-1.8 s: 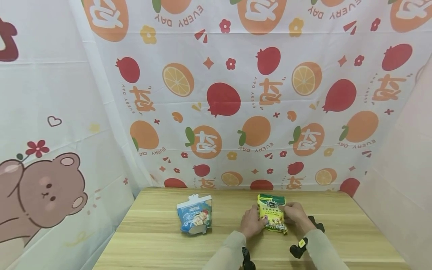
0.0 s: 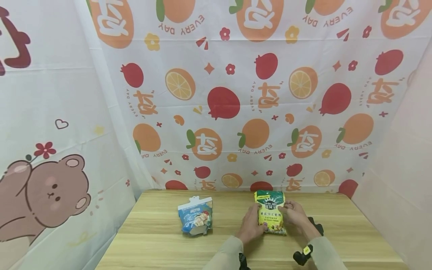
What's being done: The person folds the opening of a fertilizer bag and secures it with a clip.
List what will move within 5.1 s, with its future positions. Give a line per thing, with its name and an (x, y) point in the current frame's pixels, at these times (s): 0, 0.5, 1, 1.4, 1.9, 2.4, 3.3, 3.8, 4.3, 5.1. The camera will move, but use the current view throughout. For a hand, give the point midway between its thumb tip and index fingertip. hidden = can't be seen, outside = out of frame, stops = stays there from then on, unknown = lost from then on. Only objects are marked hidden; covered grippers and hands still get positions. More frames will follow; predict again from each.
right hand: (269, 207) (268, 207) (267, 206) (266, 206) (266, 204) (267, 204) (262, 208) stops

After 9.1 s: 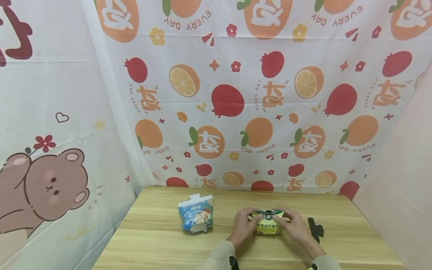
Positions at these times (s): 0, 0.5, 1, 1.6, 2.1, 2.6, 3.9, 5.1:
left hand: (252, 214) (251, 215) (251, 215) (252, 216) (252, 218) (254, 223) (255, 225) (258, 217)
right hand: (263, 214) (263, 216) (263, 216) (264, 217) (265, 218) (265, 219) (268, 221) (265, 219)

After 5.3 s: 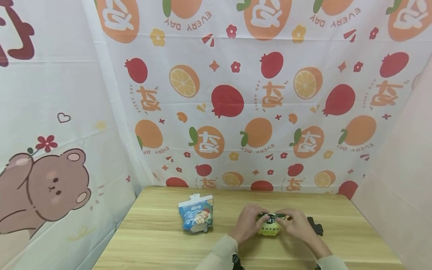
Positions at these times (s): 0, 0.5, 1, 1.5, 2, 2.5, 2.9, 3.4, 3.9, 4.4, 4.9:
left hand: (259, 216) (260, 217) (259, 217) (257, 219) (255, 220) (253, 219) (249, 219) (248, 218) stops

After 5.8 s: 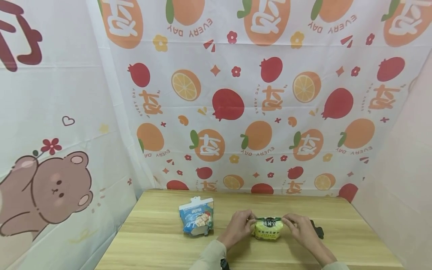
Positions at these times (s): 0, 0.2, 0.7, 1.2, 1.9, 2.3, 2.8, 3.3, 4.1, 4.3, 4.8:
right hand: (271, 221) (272, 220) (264, 213) (248, 213) (244, 222) (246, 222) (248, 222) (253, 222) (262, 223) (265, 223) (271, 224)

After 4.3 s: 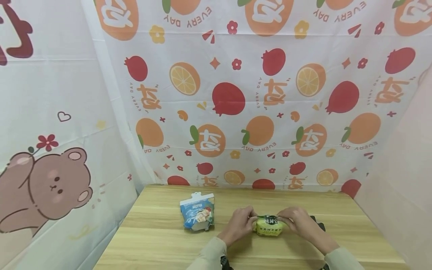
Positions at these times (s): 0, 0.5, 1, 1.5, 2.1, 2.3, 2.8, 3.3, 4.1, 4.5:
left hand: (246, 219) (246, 219) (246, 220) (253, 220) (255, 223) stops
right hand: (266, 220) (272, 220) (273, 219) (273, 220) (274, 219) (274, 220) (273, 220) (276, 222) (316, 215) (315, 227)

